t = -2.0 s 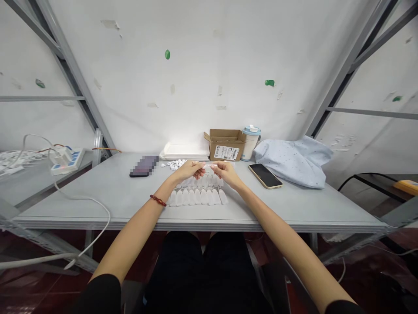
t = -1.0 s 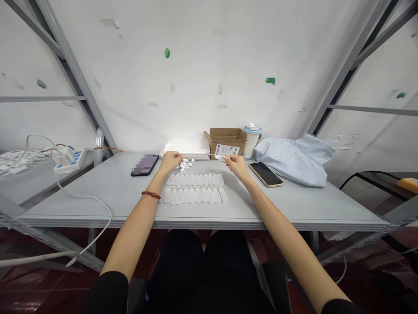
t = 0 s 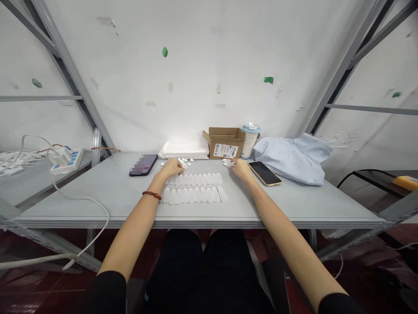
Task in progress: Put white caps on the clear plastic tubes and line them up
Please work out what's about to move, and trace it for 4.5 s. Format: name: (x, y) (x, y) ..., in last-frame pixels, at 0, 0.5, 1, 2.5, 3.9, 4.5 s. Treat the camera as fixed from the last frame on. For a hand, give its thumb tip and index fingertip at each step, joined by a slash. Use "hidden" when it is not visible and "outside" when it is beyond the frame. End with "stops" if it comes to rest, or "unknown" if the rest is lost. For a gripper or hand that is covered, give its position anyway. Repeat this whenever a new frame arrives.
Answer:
clear plastic tube: (219, 178) (220, 178) (221, 178) (208, 168) stops
small white cap: hidden (188, 164) (191, 162) (201, 165) stops
left hand: (183, 171)/(182, 173) (190, 165)/(187, 165) (194, 161)/(193, 163) (203, 167)/(204, 165) (206, 165)/(203, 173) (207, 165)/(202, 175)
right hand: (230, 167)/(230, 163) (220, 174)/(224, 178) (219, 175)/(227, 179) (207, 168)/(208, 172) (208, 165)/(210, 167) (208, 165)/(210, 167)

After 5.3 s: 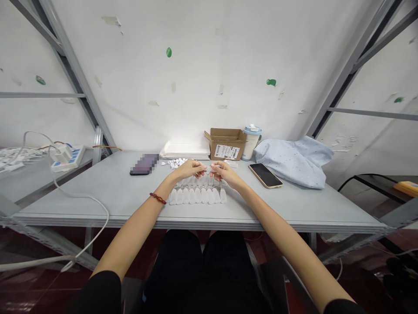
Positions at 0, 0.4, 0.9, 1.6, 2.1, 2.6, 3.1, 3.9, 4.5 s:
clear plastic tube: (210, 168) (209, 167) (210, 167) (211, 168) (211, 166) (230, 163) (232, 166) stops
small white cap: (206, 167) (204, 166) (204, 166) (206, 168) (206, 165) (225, 161) (226, 164) hidden hidden
left hand: (209, 166)/(205, 174) (207, 162)/(203, 172) (207, 169)/(205, 169) (208, 167)/(204, 173) (206, 167)/(205, 170) (188, 158)/(186, 161) (185, 160)/(184, 163) (186, 169)/(191, 168) (185, 171)/(191, 171)
right hand: (210, 164)/(212, 168) (210, 166)/(209, 167) (211, 164)/(217, 173) (211, 165)/(218, 174) (212, 162)/(218, 172) (234, 163)/(232, 162) (234, 169)/(233, 166) (224, 170)/(226, 171) (223, 192)/(220, 197)

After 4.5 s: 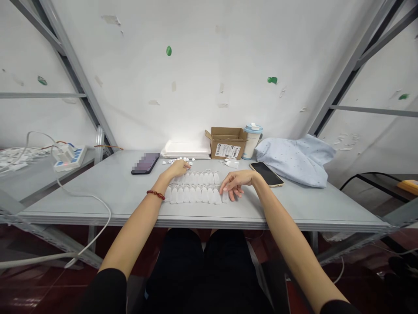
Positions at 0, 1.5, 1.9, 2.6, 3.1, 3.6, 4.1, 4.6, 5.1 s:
clear plastic tube: (225, 195) (210, 167) stops
small white cap: (190, 166) (203, 162) (204, 166) stops
left hand: (186, 170)/(192, 170) (205, 163)/(203, 161) (207, 167)/(206, 165) (209, 166)/(206, 169) (210, 168)/(206, 173) (209, 166)/(205, 173) (209, 170)/(209, 171) (208, 163)/(204, 171) (209, 165)/(205, 173)
right hand: (224, 191)/(221, 196) (211, 170)/(219, 168) (209, 171)/(216, 169) (208, 170)/(214, 168) (209, 170)/(215, 167) (209, 169)/(215, 167) (209, 170)/(215, 167) (210, 168)/(213, 165) (212, 166)/(210, 167)

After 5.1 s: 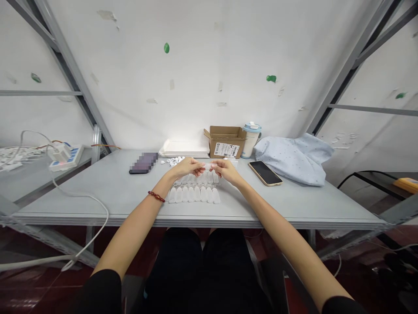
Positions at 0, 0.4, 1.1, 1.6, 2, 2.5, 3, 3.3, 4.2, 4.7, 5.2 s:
clear plastic tube: (209, 167) (209, 167) (210, 166) (213, 161) (228, 158) (230, 162) (230, 163) (231, 164) hidden hidden hidden
clear plastic tube: hidden (215, 178) (215, 178) (215, 178) (215, 178) (215, 178) (215, 178) (215, 178) (216, 178) (217, 176) (215, 164)
small white cap: (204, 166) (204, 166) (205, 165) (208, 160) (223, 157) (225, 161) (225, 161) (227, 163) hidden hidden hidden
small white cap: hidden hidden hidden hidden hidden hidden hidden hidden (185, 163) (186, 159) (194, 160)
left hand: (208, 164)/(204, 172) (207, 168)/(204, 169) (209, 168)/(204, 171) (200, 160)/(199, 164) (180, 164)/(183, 163) (182, 167)/(185, 167) (182, 167)/(186, 166) (182, 167)/(186, 166) (182, 167)/(187, 165) (187, 161)/(186, 161) (196, 159)/(195, 161)
right hand: (211, 165)/(209, 166) (211, 165)/(210, 167) (211, 163)/(213, 169) (215, 159)/(215, 164) (230, 159)/(228, 160) (233, 164)/(233, 163) (233, 167)/(233, 164) (234, 167)/(235, 162) (216, 172)/(221, 175) (217, 175)/(226, 177) (214, 168)/(218, 170)

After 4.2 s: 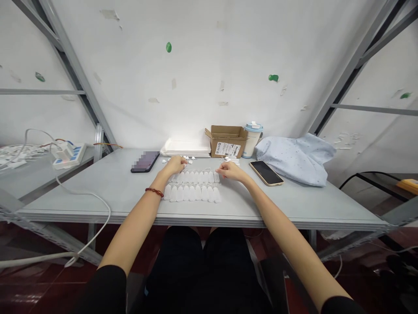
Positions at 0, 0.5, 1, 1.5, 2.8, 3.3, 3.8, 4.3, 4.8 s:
clear plastic tube: (217, 177) (218, 176) (217, 164) (208, 165) stops
small white cap: (186, 162) (187, 158) (195, 159) (202, 162) stops
left hand: (183, 166)/(188, 164) (188, 161)/(188, 161) (197, 158)/(196, 161) (204, 164)/(203, 163) (206, 161)/(206, 166) (205, 165)/(206, 167) (205, 162)/(203, 167) (206, 161)/(202, 168) (206, 164)/(205, 165)
right hand: (217, 171)/(222, 175) (218, 174)/(227, 176) (216, 167)/(220, 169) (209, 170)/(208, 168) (211, 161)/(213, 163) (211, 162)/(214, 164) (207, 166)/(212, 165) (209, 163)/(212, 167) (210, 161)/(212, 169)

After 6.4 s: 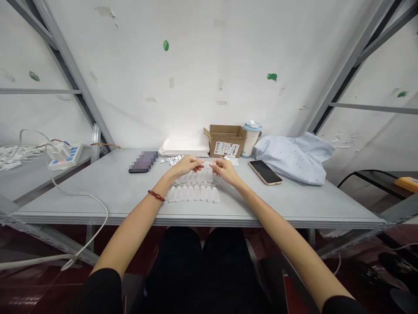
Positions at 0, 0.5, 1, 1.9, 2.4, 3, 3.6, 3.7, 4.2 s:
clear plastic tube: (208, 164) (208, 166) (210, 165) (231, 161) (232, 164) (230, 165) (234, 166) stops
clear plastic tube: (210, 177) (210, 177) (210, 177) (210, 177) (210, 177) (210, 177) (211, 177) (211, 176) (209, 163)
small white cap: (203, 163) (203, 164) (205, 163) (226, 160) (227, 162) (226, 163) (229, 165) stops
small white cap: hidden hidden hidden hidden hidden (174, 159) (192, 161) (192, 161) (197, 162)
left hand: (207, 160)/(201, 169) (207, 165)/(204, 167) (207, 166)/(205, 168) (165, 164)/(169, 160) (165, 167)/(169, 163) (173, 163)/(175, 161) (194, 164)/(193, 159) (194, 164)/(194, 159) (198, 166)/(197, 161)
right hand: (209, 163)/(214, 169) (209, 162)/(216, 171) (211, 161)/(218, 170) (233, 159)/(235, 166) (235, 165)/(237, 169) (229, 162)/(231, 162) (210, 175)/(214, 177) (212, 175)/(216, 178) (208, 168)/(212, 171)

